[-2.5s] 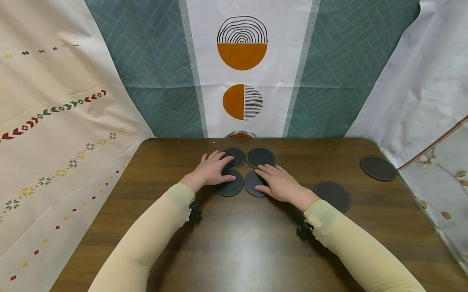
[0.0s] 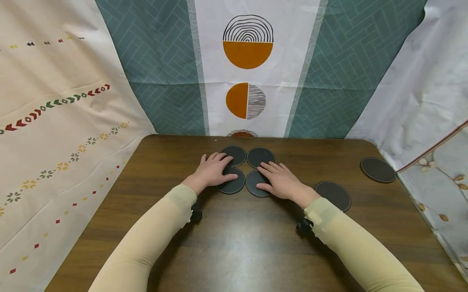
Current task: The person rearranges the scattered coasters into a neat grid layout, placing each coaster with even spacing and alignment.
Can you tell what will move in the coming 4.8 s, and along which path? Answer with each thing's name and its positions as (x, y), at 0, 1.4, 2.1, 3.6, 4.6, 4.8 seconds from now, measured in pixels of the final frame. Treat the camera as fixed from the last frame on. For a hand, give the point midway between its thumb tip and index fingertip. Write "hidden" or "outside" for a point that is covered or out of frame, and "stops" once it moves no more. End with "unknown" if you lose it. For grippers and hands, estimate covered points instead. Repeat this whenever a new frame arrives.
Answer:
left hand: (232, 167) (234, 167) (248, 174) (253, 173) stops

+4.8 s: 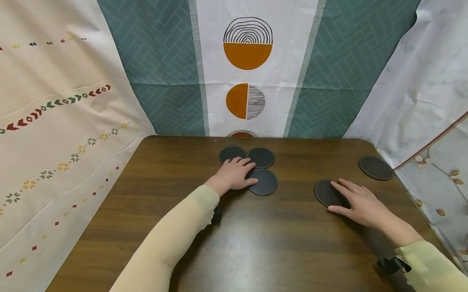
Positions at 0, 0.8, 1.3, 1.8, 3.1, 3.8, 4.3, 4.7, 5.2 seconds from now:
round black coaster: (333, 195) (332, 195) (331, 195) (325, 192) (295, 183) stops
right hand: (329, 196) (329, 198) (327, 196) (321, 193) (293, 186) stops

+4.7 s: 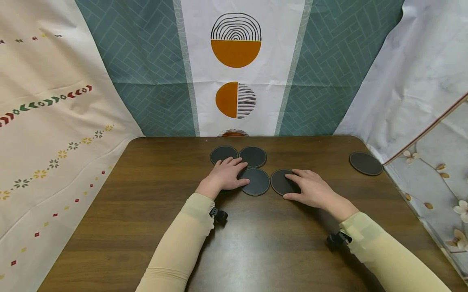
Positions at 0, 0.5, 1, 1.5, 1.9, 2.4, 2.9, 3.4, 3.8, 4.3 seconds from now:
right hand: (283, 186) (283, 186) (283, 184) (290, 179) (299, 174) (312, 170) (323, 167) (335, 163) (344, 162) (349, 162)

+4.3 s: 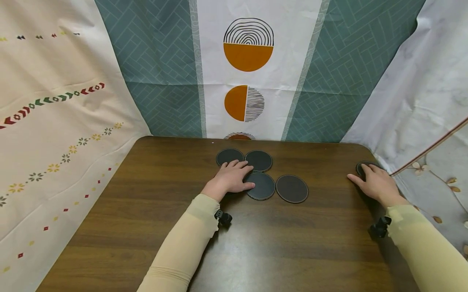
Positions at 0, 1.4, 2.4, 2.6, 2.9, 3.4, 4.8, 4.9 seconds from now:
round black coaster: (372, 173) (370, 172) (366, 171) (365, 171) (359, 169) (345, 165) (321, 165) (318, 165)
right hand: (357, 170) (367, 174) (367, 173) (367, 172) (362, 169) (346, 166) (321, 166) (319, 166)

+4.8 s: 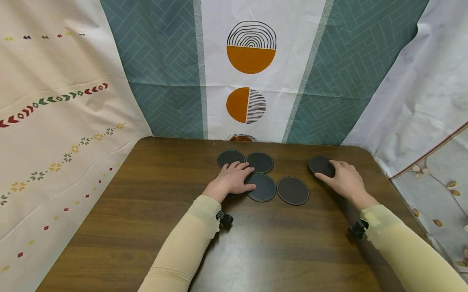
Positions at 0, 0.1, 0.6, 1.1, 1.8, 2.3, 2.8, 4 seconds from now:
round black coaster: (322, 167) (320, 167) (310, 166) (302, 166) (291, 165) (290, 165) stops
right hand: (322, 168) (320, 168) (310, 167) (302, 168) (291, 166) (289, 165) stops

